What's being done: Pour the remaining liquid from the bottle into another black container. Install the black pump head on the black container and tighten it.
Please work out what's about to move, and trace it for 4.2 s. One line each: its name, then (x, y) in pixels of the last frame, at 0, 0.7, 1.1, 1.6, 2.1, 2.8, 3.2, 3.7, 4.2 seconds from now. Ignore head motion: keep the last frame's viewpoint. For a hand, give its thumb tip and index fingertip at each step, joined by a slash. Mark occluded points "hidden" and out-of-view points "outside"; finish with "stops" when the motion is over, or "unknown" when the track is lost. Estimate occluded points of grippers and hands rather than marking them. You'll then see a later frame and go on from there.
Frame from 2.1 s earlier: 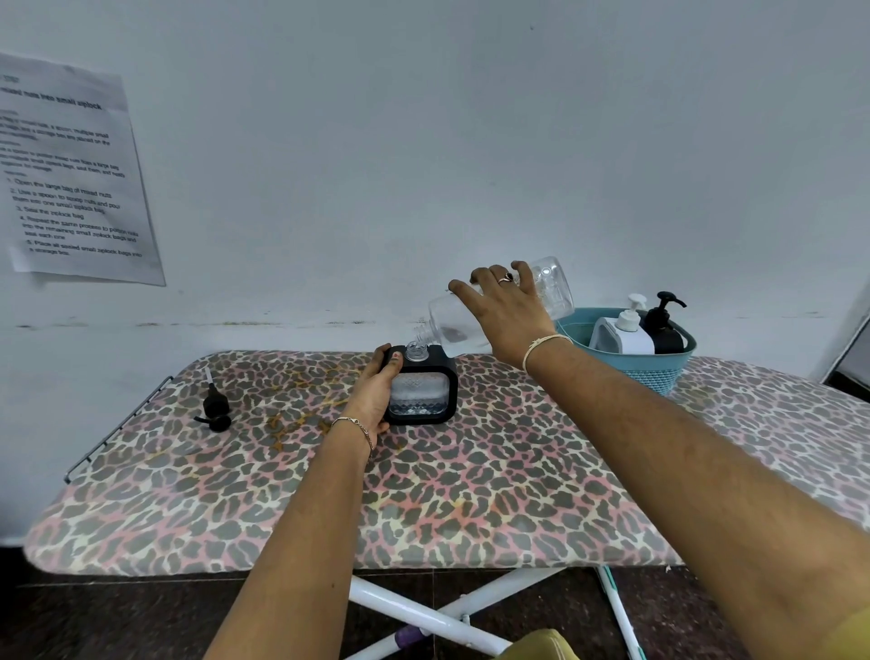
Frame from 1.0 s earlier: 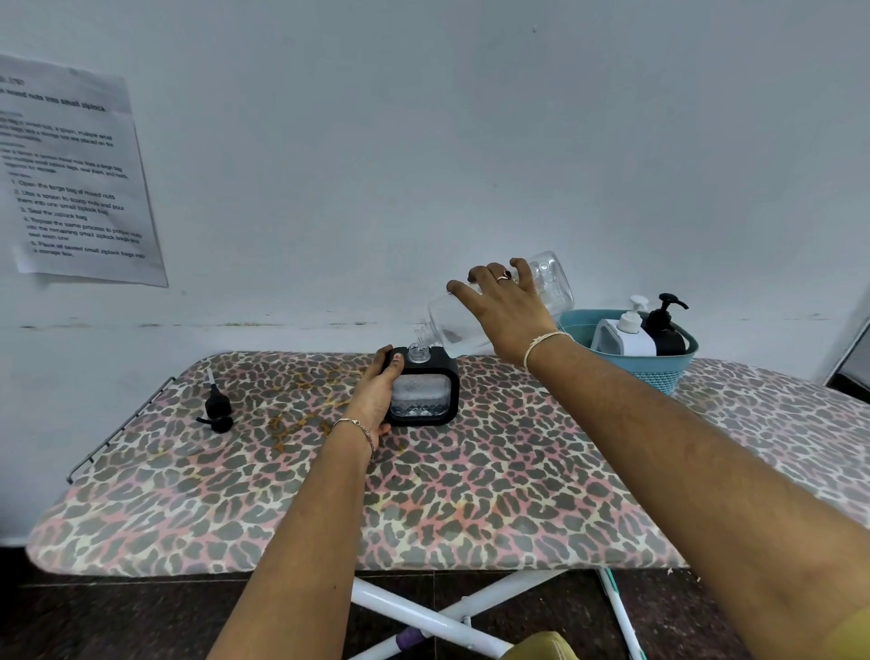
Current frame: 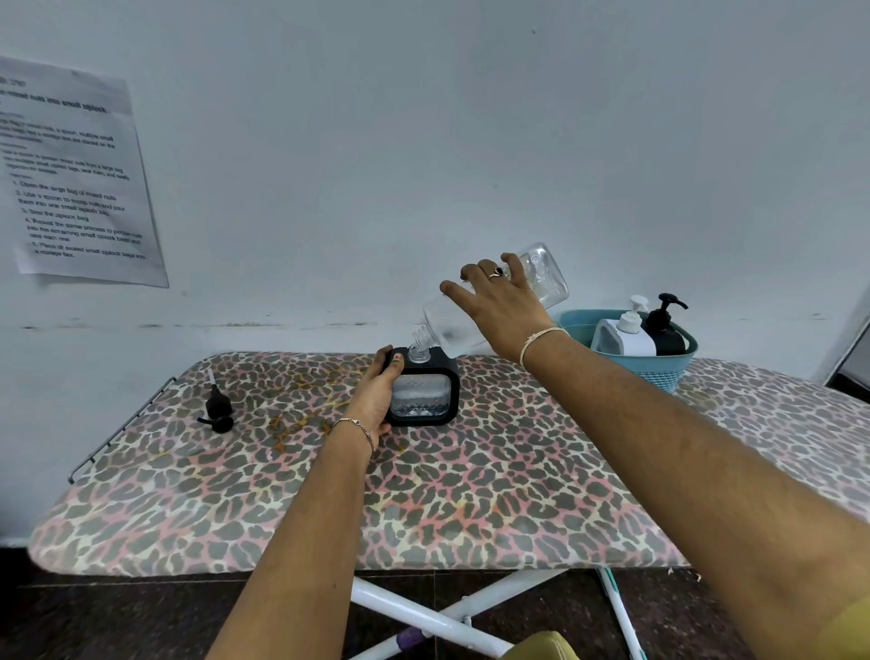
clear plastic bottle: (492, 302) (491, 299) (488, 296) (488, 295) (496, 309) (483, 345) (496, 357) stops
left hand: (401, 353)/(390, 347) (401, 353)/(390, 347) (401, 353)/(390, 347) (401, 354)/(390, 346) (402, 353)/(391, 346) (402, 356)/(391, 348) (404, 358)/(390, 350) (406, 358)/(388, 351) (372, 381)/(346, 369)
right hand: (507, 314)/(448, 279) (508, 311)/(446, 281) (504, 304)/(445, 278) (503, 299)/(444, 278) (509, 320)/(451, 281) (459, 369)/(500, 316) (466, 375)/(512, 338) (483, 357)/(544, 334) (431, 415)/(466, 363)

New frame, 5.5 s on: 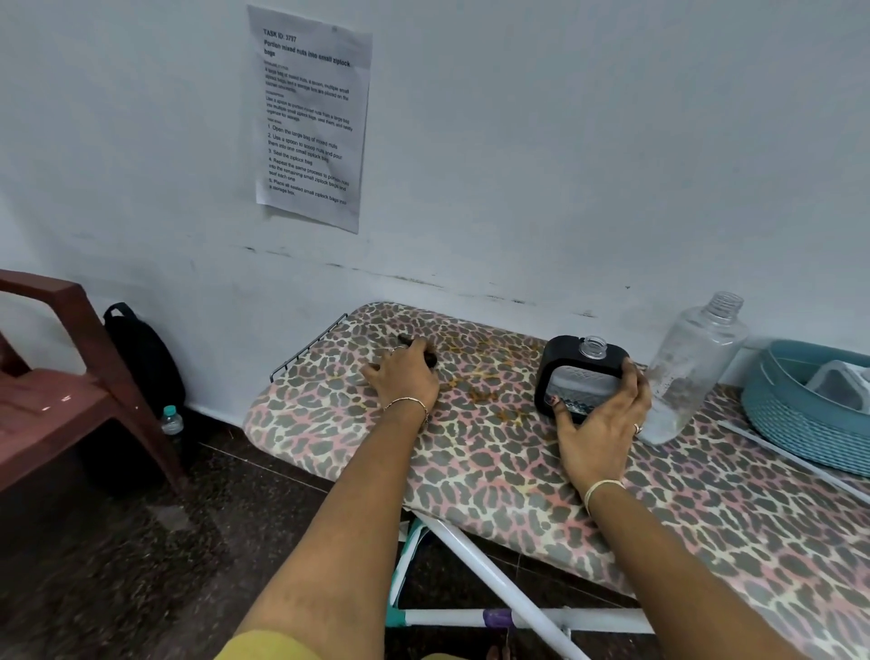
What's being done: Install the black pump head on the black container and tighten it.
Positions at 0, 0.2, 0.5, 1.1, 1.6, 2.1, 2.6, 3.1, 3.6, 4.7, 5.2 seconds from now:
black pump head with short tube: (424, 352) (453, 337) (522, 291) (597, 265) (600, 280) (602, 314) (604, 338) (597, 338) stops
left hand: (428, 366)/(427, 347) (460, 345)/(455, 327) (513, 271)/(511, 266) (590, 240)/(604, 252) (602, 245)/(593, 253) (616, 277)/(608, 289) (628, 302)/(625, 316) (592, 359)/(571, 333) (580, 356)/(567, 333) stops
right hand: (557, 402)/(628, 361) (559, 404)/(628, 362) (565, 411)/(626, 362) (571, 414)/(631, 362) (572, 416)/(631, 361) (572, 417)/(630, 362) (573, 416)/(633, 361) (599, 409)/(633, 359) (596, 336)/(597, 320) (593, 344)/(603, 321) (589, 347)/(626, 319)

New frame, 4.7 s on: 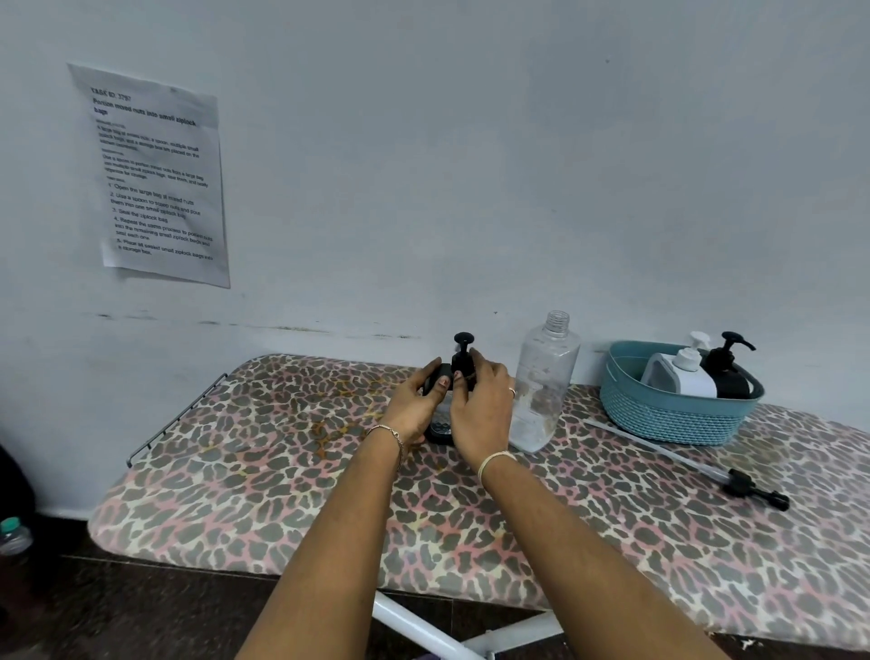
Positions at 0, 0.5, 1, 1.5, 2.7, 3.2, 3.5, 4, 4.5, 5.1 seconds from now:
black square container with clear window: (450, 407) (450, 408) (451, 408) (449, 410) (446, 413) (444, 413) (443, 413) (442, 413) (444, 413) (518, 446)
black pump head with short tube: (464, 359) (464, 360) (464, 360) (458, 361) (454, 362) (451, 364) (451, 363) (452, 363) (453, 367) (522, 387)
left hand: (450, 378)/(440, 359) (450, 378)/(440, 360) (453, 381)/(442, 361) (439, 381)/(431, 363) (440, 388)/(428, 367) (436, 382)/(423, 363) (436, 387)/(421, 371) (439, 388)/(420, 373) (439, 389)/(420, 369) (505, 410)/(487, 390)
right hand: (463, 371)/(469, 348) (459, 375)/(487, 343) (465, 370)/(464, 355) (453, 367)/(455, 352) (438, 374)/(445, 360) (445, 370)/(457, 353) (444, 367)/(455, 352) (443, 368)/(454, 357) (444, 380)/(460, 358) (513, 434)/(523, 396)

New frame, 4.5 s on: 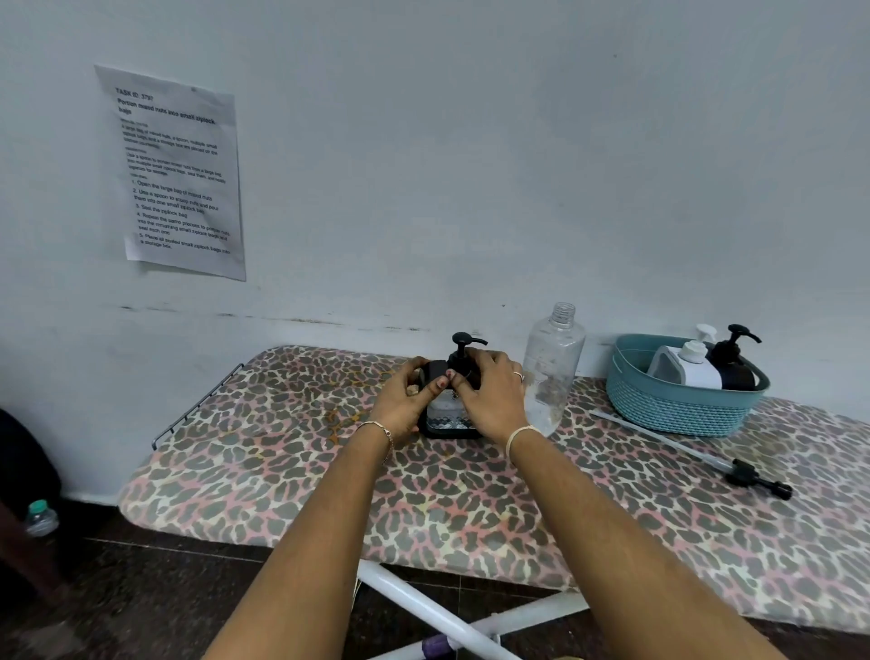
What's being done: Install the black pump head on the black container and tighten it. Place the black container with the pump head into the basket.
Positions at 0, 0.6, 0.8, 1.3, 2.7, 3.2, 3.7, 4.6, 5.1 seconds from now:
black square container with clear window: (453, 401) (524, 434) (600, 426) (697, 334) (674, 339) (655, 360) stops
black pump head with short tube: (461, 357) (531, 377) (602, 364) (723, 274) (692, 294) (666, 331) (664, 332) (662, 331) (657, 332)
left hand: (447, 377)/(429, 358) (511, 397)/(494, 379) (587, 387)/(560, 375) (662, 328)/(642, 312) (662, 307)/(672, 330) (642, 339)/(643, 371) (650, 349)/(647, 342) (686, 360)/(645, 336) (676, 366)/(639, 339)
right hand: (453, 369)/(468, 348) (519, 420)/(529, 384) (591, 403)/(598, 371) (693, 296)/(707, 291) (666, 306)/(698, 309) (649, 345)/(669, 355) (653, 358)/(669, 352) (721, 363)/(740, 359) (719, 358)/(741, 369)

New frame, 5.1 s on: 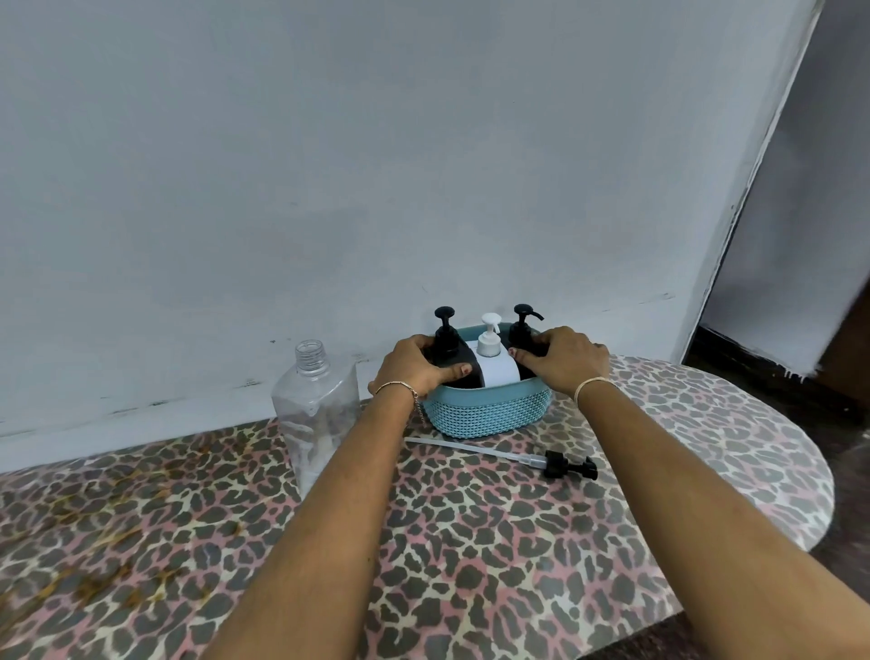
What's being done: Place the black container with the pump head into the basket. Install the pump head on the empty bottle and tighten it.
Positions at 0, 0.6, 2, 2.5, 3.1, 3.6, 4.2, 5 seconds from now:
black pump head with long tube: (542, 463) (542, 463) (542, 463) (548, 459) (558, 370) (476, 303) (465, 255) (470, 215)
left hand: (473, 368)/(437, 342) (487, 377)/(444, 351) (475, 366)/(441, 347) (455, 437)/(430, 401) (333, 463)/(310, 436) (293, 455)/(247, 417) (332, 412)/(270, 367) (333, 411)/(283, 371)
right hand: (513, 344)/(537, 346) (514, 363)/(531, 361) (510, 365)/(521, 340) (539, 481)/(547, 450) (567, 364)/(565, 362) (486, 286)/(484, 285) (474, 228)/(477, 225) (495, 158)/(516, 165)

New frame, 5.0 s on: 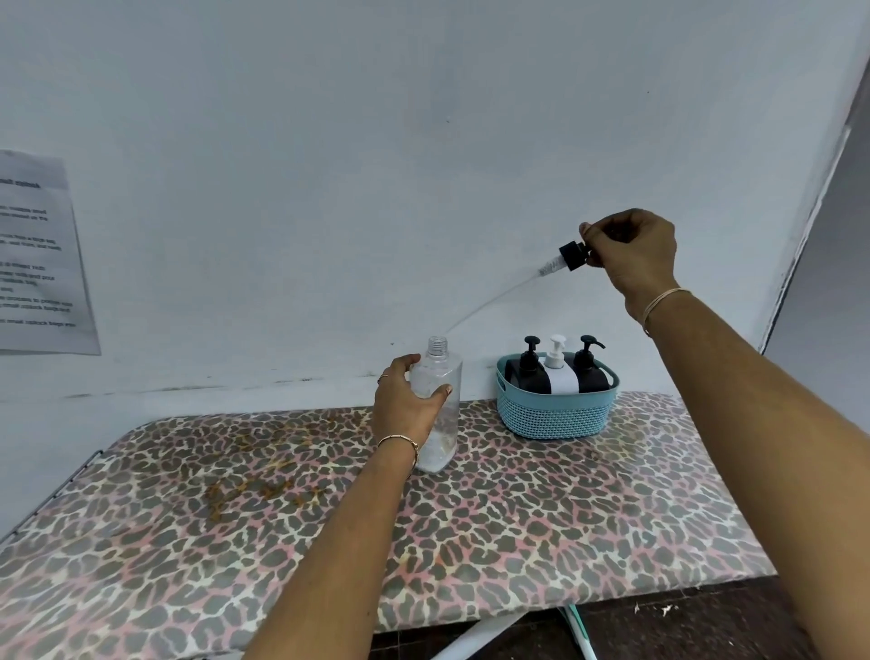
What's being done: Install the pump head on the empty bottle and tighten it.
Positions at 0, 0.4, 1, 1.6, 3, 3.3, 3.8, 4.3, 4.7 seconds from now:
clear plastic bottle: (436, 404) (437, 404) (439, 399) (446, 381) (452, 351) (455, 350) (468, 358) stops
black pump head with long tube: (561, 260) (522, 262) (443, 332) (447, 305) (460, 254) (463, 253) (474, 263) (474, 273) (472, 273)
left hand: (451, 385)/(418, 355) (452, 386)/(419, 355) (465, 379)/(421, 353) (473, 361)/(441, 340) (478, 320)/(448, 304) (479, 319)/(453, 303) (487, 336)/(469, 314) (488, 338)/(472, 319) (481, 342)/(474, 317)
right hand: (583, 226)/(596, 231) (528, 228)/(541, 230) (430, 327)/(435, 310) (445, 299)/(451, 281) (441, 238)/(454, 248) (446, 237)/(462, 245) (455, 250)/(464, 256) (463, 269)/(462, 260) (467, 254)/(470, 265)

